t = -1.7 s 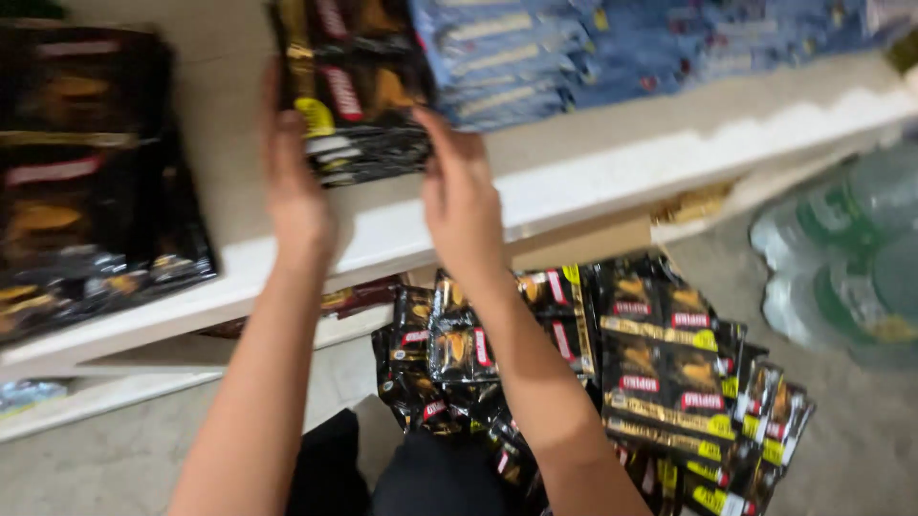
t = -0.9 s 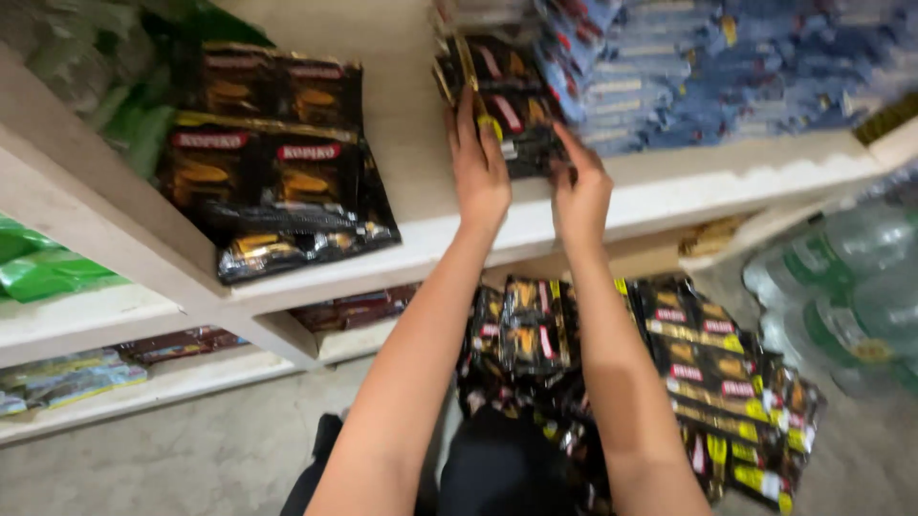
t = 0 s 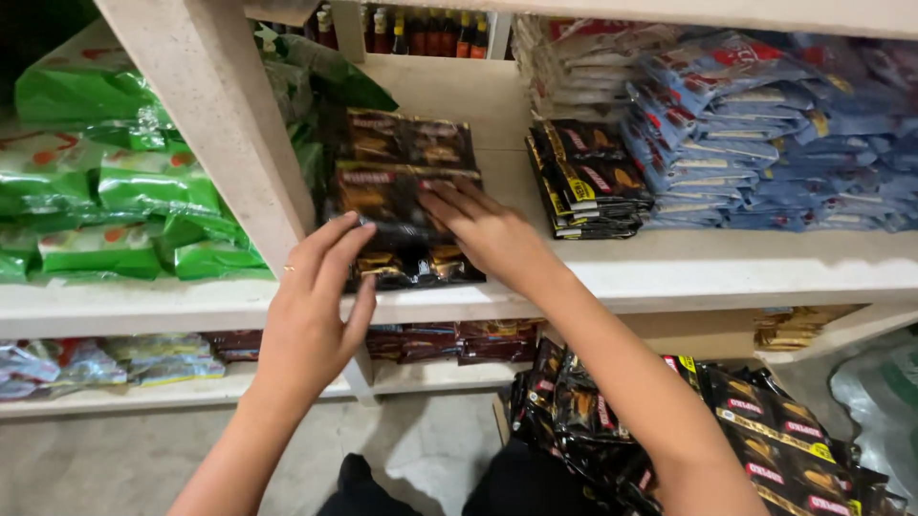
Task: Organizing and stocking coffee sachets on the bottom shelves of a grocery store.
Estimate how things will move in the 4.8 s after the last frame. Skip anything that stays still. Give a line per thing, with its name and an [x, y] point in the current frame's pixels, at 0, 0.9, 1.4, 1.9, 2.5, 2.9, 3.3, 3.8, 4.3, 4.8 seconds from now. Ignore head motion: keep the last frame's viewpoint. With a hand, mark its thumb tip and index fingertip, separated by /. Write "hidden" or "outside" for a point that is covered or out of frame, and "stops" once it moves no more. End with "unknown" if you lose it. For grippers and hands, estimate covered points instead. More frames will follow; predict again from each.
stack of black Kopiko sachets: [409, 193] [412, 200] [430, 187] [466, 216] [451, 184] stops
green plastic packet: [337, 79] [337, 79] [337, 79] [337, 79] [337, 79] [363, 56] [391, 30] [282, 445] outside outside
left hand: [368, 279]/[371, 227] [392, 258]/[348, 211] [384, 219]/[349, 189] [425, 259]/[395, 217] [434, 220]/[394, 175] [434, 216]/[413, 204] [422, 227]/[385, 182] [341, 502]/[290, 470] outside [65, 152]/outside
right hand: [452, 233]/[421, 199] [483, 237]/[493, 201] [467, 221]/[494, 196] [498, 250]/[531, 212] [395, 101]/[387, 82] [324, 28]/[343, 27] outside/[448, 4] [406, 437]/[390, 419] [352, 461]/[324, 435] [361, 465]/[333, 455]

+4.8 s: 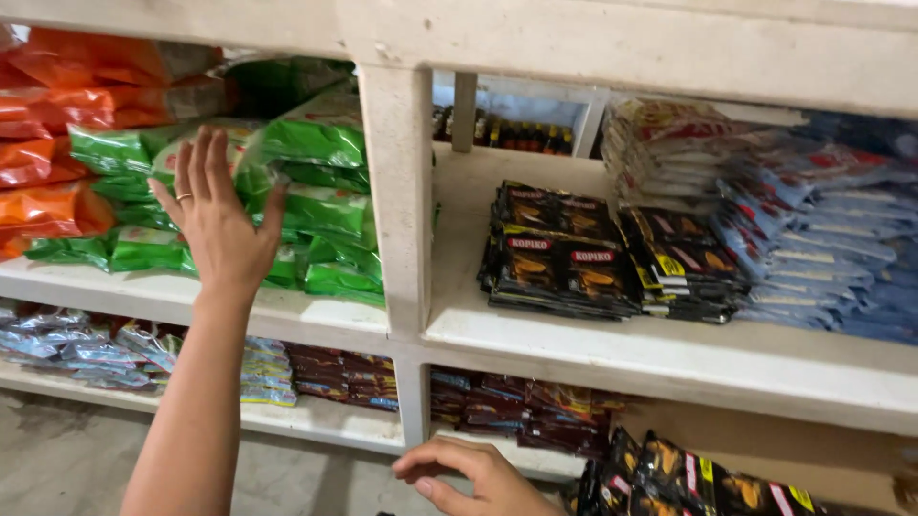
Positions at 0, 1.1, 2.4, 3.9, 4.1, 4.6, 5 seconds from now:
folded black Kopiko sachet strip: [683, 261] [688, 262] [718, 351] outside outside outside outside
left hand: [274, 186]/[223, 128] [541, 267]/[502, 236] [689, 360]/[665, 346] [650, 417]/[661, 390] [637, 432]/[658, 400] outside [841, 498]/[833, 476]
right hand: [423, 487]/[399, 471] [688, 304]/[709, 268] [808, 418]/[816, 391] outside outside outside outside/[916, 515]

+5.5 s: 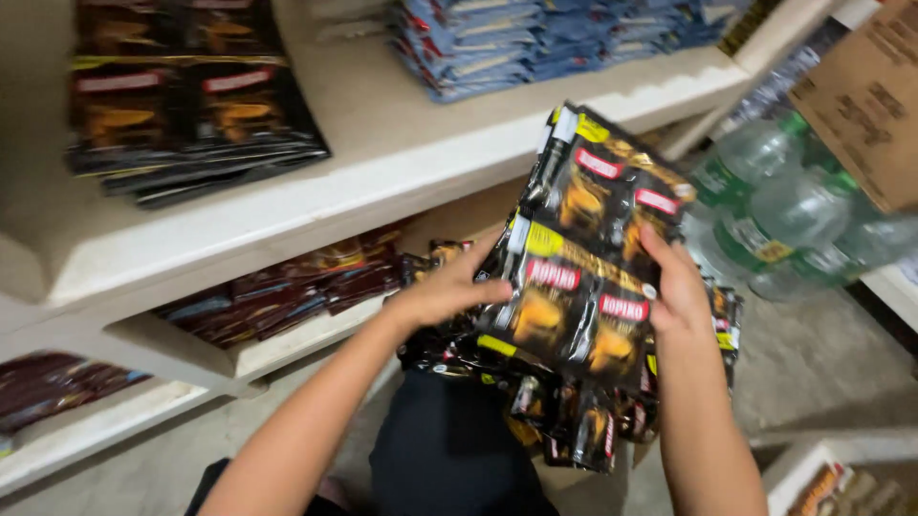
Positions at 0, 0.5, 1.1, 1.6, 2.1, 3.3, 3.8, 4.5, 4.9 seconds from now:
folded black Kopiko sachet strip: [588, 244] [572, 342] [565, 296] [522, 242] [150, 13] [173, 59] [220, 77] [189, 54] [94, 89]
stack of black Kopiko sachets: [186, 93] [186, 93] [186, 93] [186, 93] [186, 93] [203, 106] [245, 118] [220, 105] [129, 129]
left hand: [523, 285]/[506, 221] [525, 293]/[528, 325] [533, 313]/[535, 298] [488, 260]/[460, 217] [84, 9]/outside [91, 35]/[57, 55] [193, 129]/[132, 105] [168, 88]/[82, 72] [82, 151]/outside
right hand: [645, 229]/[636, 228] [633, 315]/[621, 299] [620, 331]/[613, 304] [580, 280]/[588, 240] outside [237, 12]/[274, 37] [325, 161]/[344, 79] [281, 107]/[307, 49] [222, 136]/[229, 67]

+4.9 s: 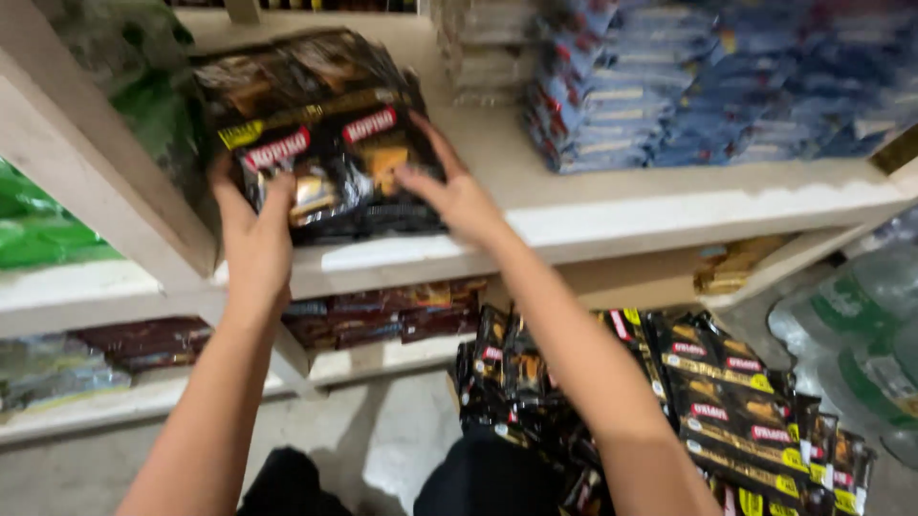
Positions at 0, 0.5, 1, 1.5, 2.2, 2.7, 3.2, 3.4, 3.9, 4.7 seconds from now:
folded black Kopiko sachet strip: [316, 126] [344, 125] [341, 129] [359, 30] [386, 34] [383, 35] [409, 74] stops
stack of black Kopiko sachets: [327, 158] [349, 160] [348, 162] [367, 66] [388, 62] [387, 68] [407, 100] stops
black Kopiko sachet strip: [538, 365] [538, 365] [538, 365] [538, 365] [538, 365] [538, 365] [538, 365] [538, 365] [589, 332] [601, 304]
left hand: [290, 170]/[229, 147] [267, 145]/[233, 116] [270, 177]/[251, 151] [304, 62]/[296, 40] [320, 36]/[321, 52] [324, 46]/[323, 69] [394, 149]/[395, 120] [514, 246]/[528, 234] [542, 351]/[545, 330] [558, 332]/[541, 296]
right hand: [390, 171]/[408, 115] [418, 184]/[434, 182] [406, 242]/[434, 143] [428, 118]/[434, 25] [458, 61]/[462, 59] [440, 115]/[459, 77] [532, 218]/[543, 192] [628, 329]/[629, 299] [622, 382]/[649, 335] [640, 335]/[684, 297]

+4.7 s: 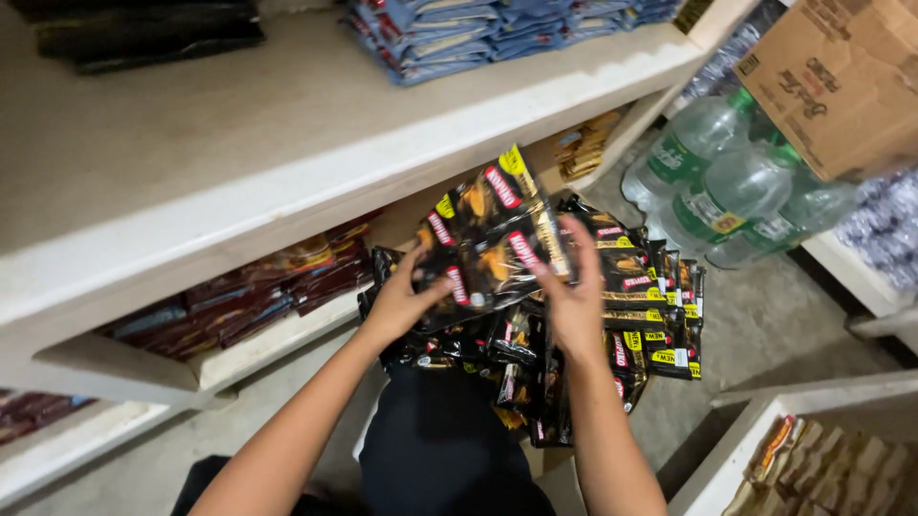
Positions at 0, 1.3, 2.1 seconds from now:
black Kopiko sachet strip: [488, 244] [486, 287] [486, 269]
black Kopiko sachet strip: [614, 265] [595, 278] [596, 268]
left hand: [453, 283]/[427, 249] [471, 302]/[447, 252] [506, 316]/[529, 285]
right hand: [529, 265]/[561, 218] [600, 334]/[604, 300] [549, 320]/[535, 316]

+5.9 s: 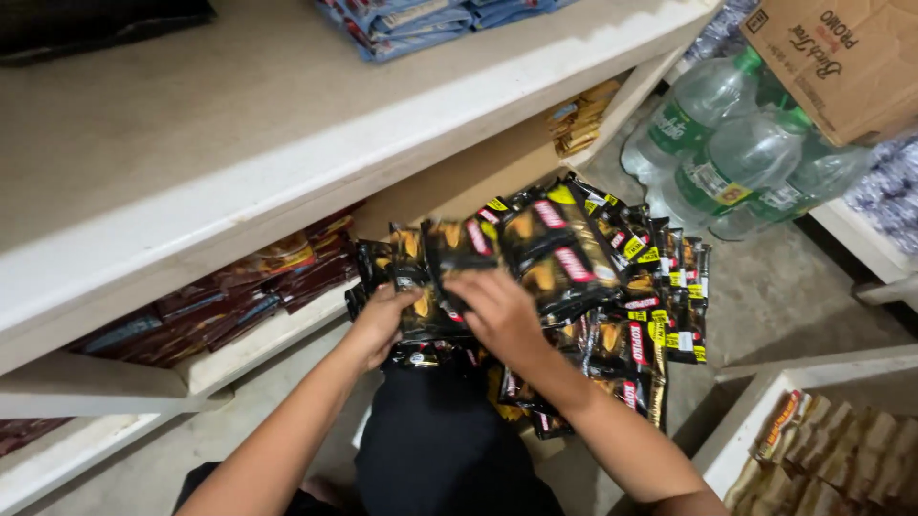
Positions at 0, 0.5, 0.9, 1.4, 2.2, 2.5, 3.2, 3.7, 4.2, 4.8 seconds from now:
black Kopiko sachet strip: [502, 265] [465, 271] [461, 272] [509, 282] [577, 301] [547, 317] [663, 285] [569, 298] [520, 301] [520, 292]
left hand: [421, 290]/[423, 293] [407, 279]/[431, 295] [405, 279]/[436, 298] [383, 269]/[392, 263] [561, 307]/[548, 256] [487, 313]/[480, 277] [513, 330]/[513, 312] [515, 345]/[516, 325] [461, 305]/[450, 277] [520, 248]/[478, 250]
right hand: [468, 301]/[458, 265] [410, 329]/[401, 296] [483, 274]/[494, 251] [685, 222]/[681, 204] [665, 284]/[675, 279] [622, 304]/[642, 300] [763, 265]/[828, 240] [614, 260]/[643, 229] [576, 292]/[582, 270] [574, 250]/[583, 256]

